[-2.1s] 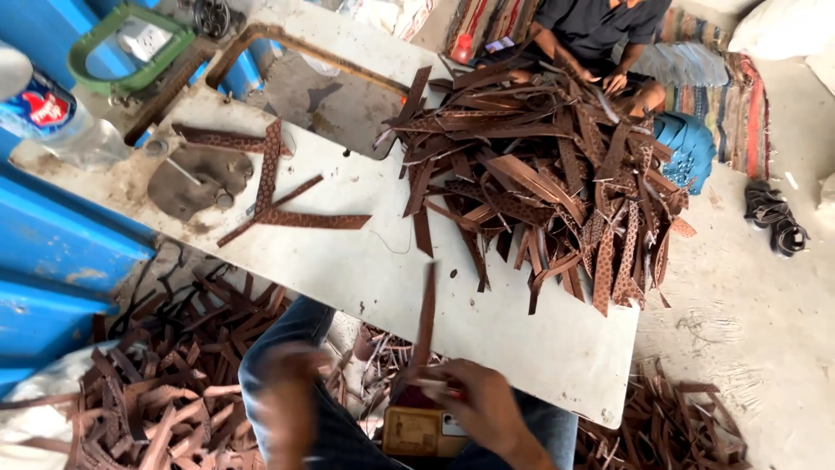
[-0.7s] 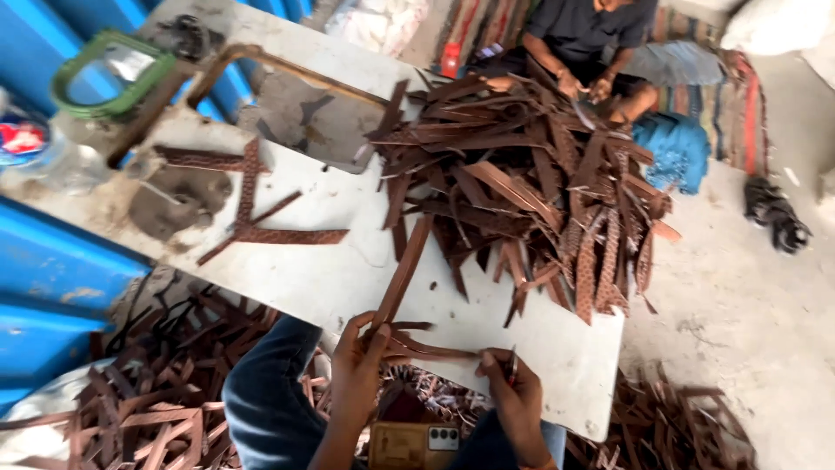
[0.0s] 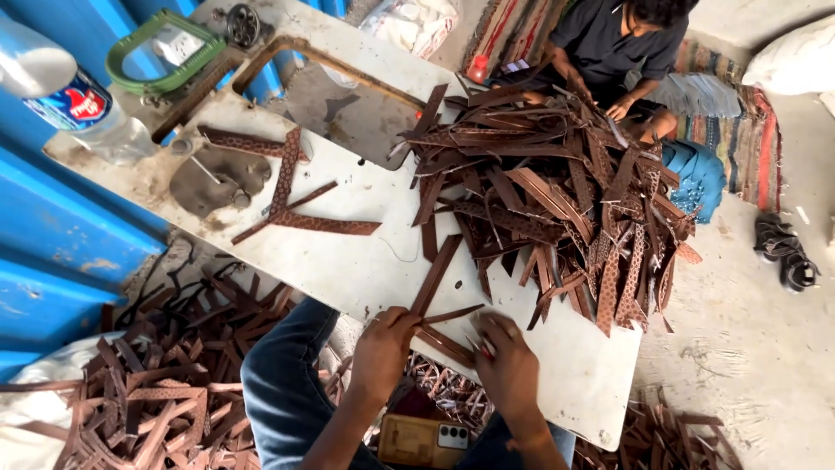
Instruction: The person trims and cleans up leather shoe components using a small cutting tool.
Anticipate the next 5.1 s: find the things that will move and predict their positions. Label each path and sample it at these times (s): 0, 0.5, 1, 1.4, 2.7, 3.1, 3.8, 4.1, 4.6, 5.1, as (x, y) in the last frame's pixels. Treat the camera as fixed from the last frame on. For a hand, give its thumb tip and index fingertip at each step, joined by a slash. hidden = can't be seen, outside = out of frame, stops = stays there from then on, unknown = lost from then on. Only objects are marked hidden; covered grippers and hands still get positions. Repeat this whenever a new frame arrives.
brown V-shaped leather strap: (421, 313) (424, 303) (432, 306) (432, 311) stops
small thread snips with red handle: (483, 347) (438, 331) (461, 338) (448, 337) (441, 329) (438, 331) (458, 321) (458, 327) (441, 330) (448, 333)
thin brown leather strip: (453, 313) hidden hidden hidden hidden (406, 313) hidden hidden hidden (400, 326)
right hand: (481, 349)/(476, 319) (422, 334)/(437, 340) (456, 337)/(464, 317) (450, 339)/(445, 316) (445, 333)/(447, 319) (447, 334)/(442, 322) (451, 326)/(462, 307) (453, 331)/(460, 308) (451, 335)/(445, 320) (452, 341)/(451, 326)

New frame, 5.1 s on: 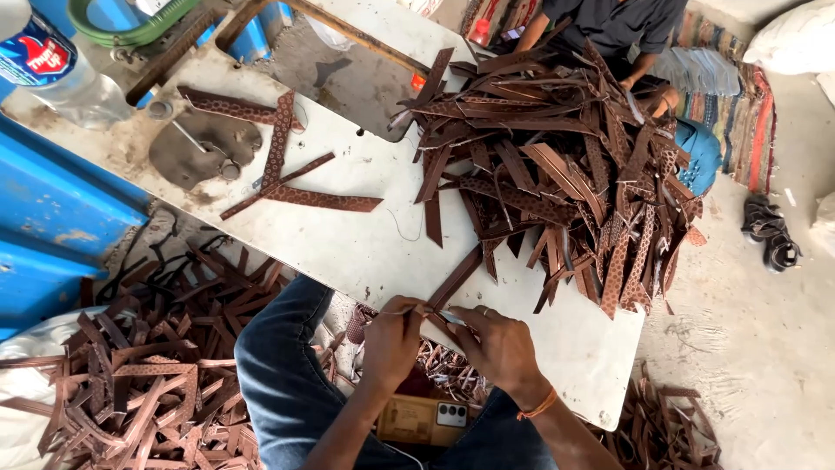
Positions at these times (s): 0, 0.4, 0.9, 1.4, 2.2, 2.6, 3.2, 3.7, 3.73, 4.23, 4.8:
small thread snips with red handle: (453, 319) (448, 316) (446, 318) (446, 321) (442, 321) (443, 320) (442, 315) (438, 315) (438, 315) (435, 318) (445, 338)
thin brown leather strip: (402, 311) (401, 311) (400, 310) (398, 307) (395, 301) (412, 280) (402, 298) (381, 291) (381, 292) (377, 297) (365, 311)
left hand: (419, 306)/(421, 307) (421, 310)/(420, 311) (417, 306)/(415, 307) (413, 308)/(411, 313) (410, 303)/(409, 305) (416, 302)/(412, 306) (415, 308)/(408, 300) (401, 303)/(399, 294) (401, 303)/(399, 294) (397, 302)/(396, 289) (387, 318)/(392, 304)
right hand: (456, 326)/(456, 310) (448, 321)/(451, 308) (446, 327)/(449, 310) (444, 327)/(443, 309) (439, 325)/(442, 310) (439, 325)/(442, 309) (438, 321)/(442, 305) (433, 323)/(443, 306) (431, 323)/(442, 307) (429, 322)/(439, 309) (434, 344)/(447, 322)

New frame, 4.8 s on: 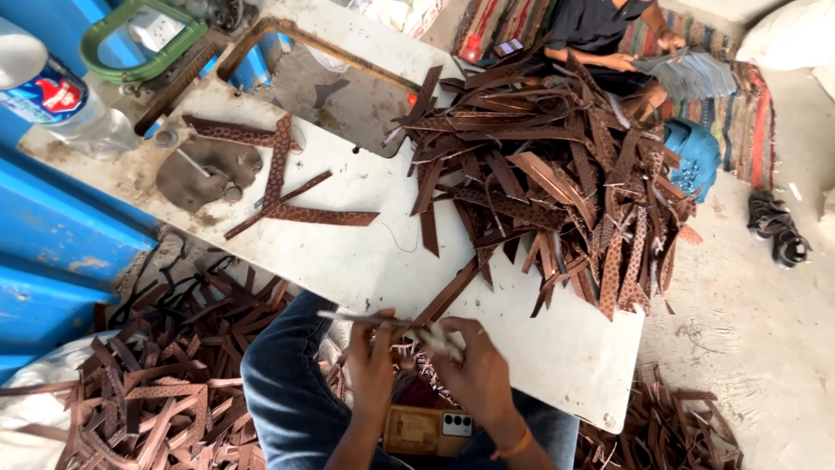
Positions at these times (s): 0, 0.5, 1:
brown V-shaped leather strap: (432, 312) (437, 360) (141, 365)
small thread snips with red handle: (441, 342) (440, 405) hidden
thin brown leather strip: (364, 319) (292, 357) hidden
left hand: (385, 324)/(390, 311) (325, 361)/(330, 353) unknown
right hand: (430, 349)/(442, 327) (421, 404)/(427, 386) (340, 444)/(321, 419)

